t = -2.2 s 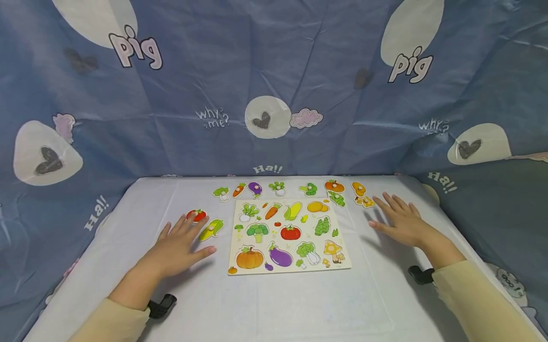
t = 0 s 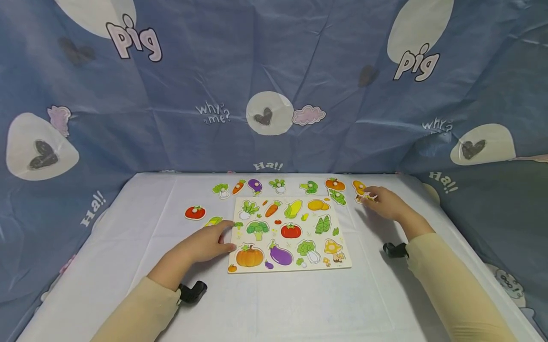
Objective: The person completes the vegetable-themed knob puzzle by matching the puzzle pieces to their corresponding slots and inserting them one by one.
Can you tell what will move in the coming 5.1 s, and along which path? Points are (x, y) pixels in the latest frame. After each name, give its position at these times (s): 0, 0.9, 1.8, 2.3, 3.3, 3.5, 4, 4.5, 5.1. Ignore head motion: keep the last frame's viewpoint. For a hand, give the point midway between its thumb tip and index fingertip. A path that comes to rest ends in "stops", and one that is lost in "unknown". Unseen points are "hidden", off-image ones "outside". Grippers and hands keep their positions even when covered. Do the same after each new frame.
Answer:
yellow mushroom puzzle piece: (364, 199) (364, 199) (363, 200) (363, 204) (346, 224) (342, 229) (336, 238) (334, 250) (334, 253)
right hand: (357, 196) (360, 197) (361, 199) (359, 202) (339, 223) (336, 227) (331, 235) (328, 245) (328, 251)

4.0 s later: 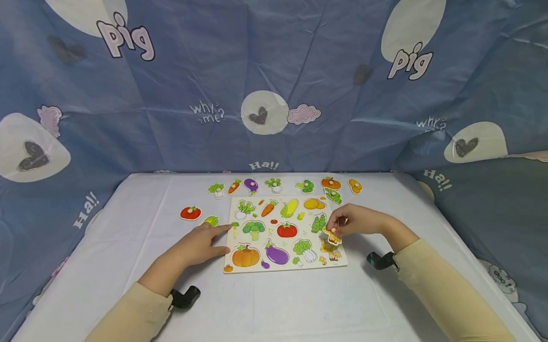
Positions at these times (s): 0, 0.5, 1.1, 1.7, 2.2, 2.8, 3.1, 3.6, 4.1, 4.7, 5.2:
yellow mushroom puzzle piece: (332, 237) (330, 248) stops
right hand: (327, 234) (324, 244) (324, 250) (323, 251) (322, 251) (324, 250) (327, 243) (334, 222) (334, 204) (330, 197) (326, 194)

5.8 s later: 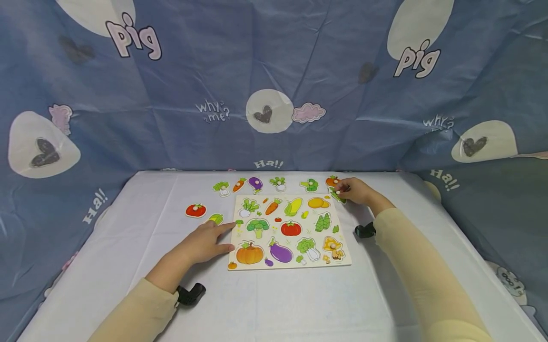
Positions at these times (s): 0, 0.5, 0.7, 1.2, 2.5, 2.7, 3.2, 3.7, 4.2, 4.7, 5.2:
green pea pod puzzle piece: (337, 194) (340, 196) (343, 198) (347, 205) (324, 222) stops
right hand: (331, 194) (335, 196) (337, 197) (341, 202) (322, 219) (321, 220) (318, 221) (318, 222) (321, 221) (335, 212) (348, 197)

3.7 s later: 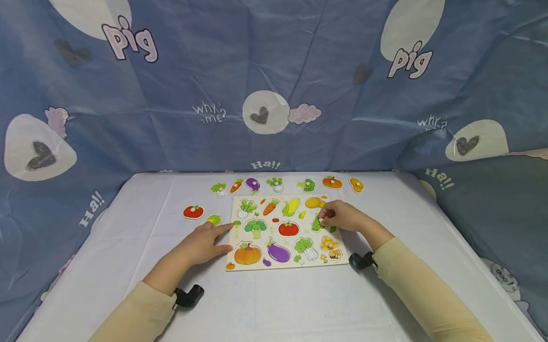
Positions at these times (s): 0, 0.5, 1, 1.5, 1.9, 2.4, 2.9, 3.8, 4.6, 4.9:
right hand: (315, 221) (318, 220) (332, 212) (344, 197) (351, 185) (356, 178) (354, 181) (350, 186) stops

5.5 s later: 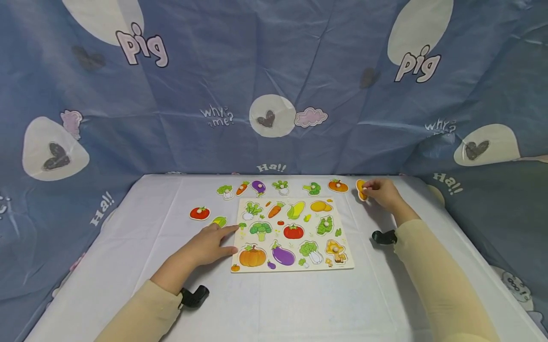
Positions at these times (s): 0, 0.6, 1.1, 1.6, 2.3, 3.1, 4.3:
yellow-orange potato puzzle piece: (361, 190) (344, 196) (332, 201) (323, 205) stops
right hand: (357, 189) (339, 196) (326, 200) (318, 204) stops

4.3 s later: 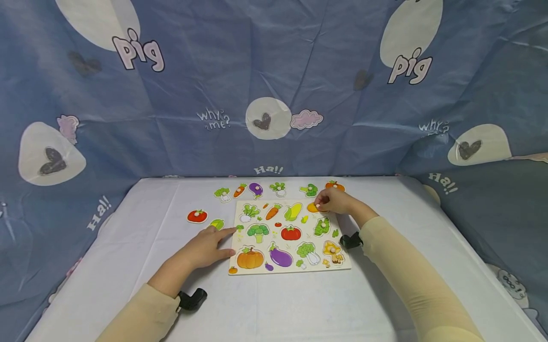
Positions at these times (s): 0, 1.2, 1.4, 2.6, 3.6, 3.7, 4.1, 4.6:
orange pumpkin puzzle piece: (335, 185) (335, 185) (335, 185) (333, 187) (333, 189) (332, 189) (332, 191) (327, 196)
right hand: (311, 207) (320, 197) (327, 190) (329, 184) (328, 188) (328, 189) (326, 189) (322, 195)

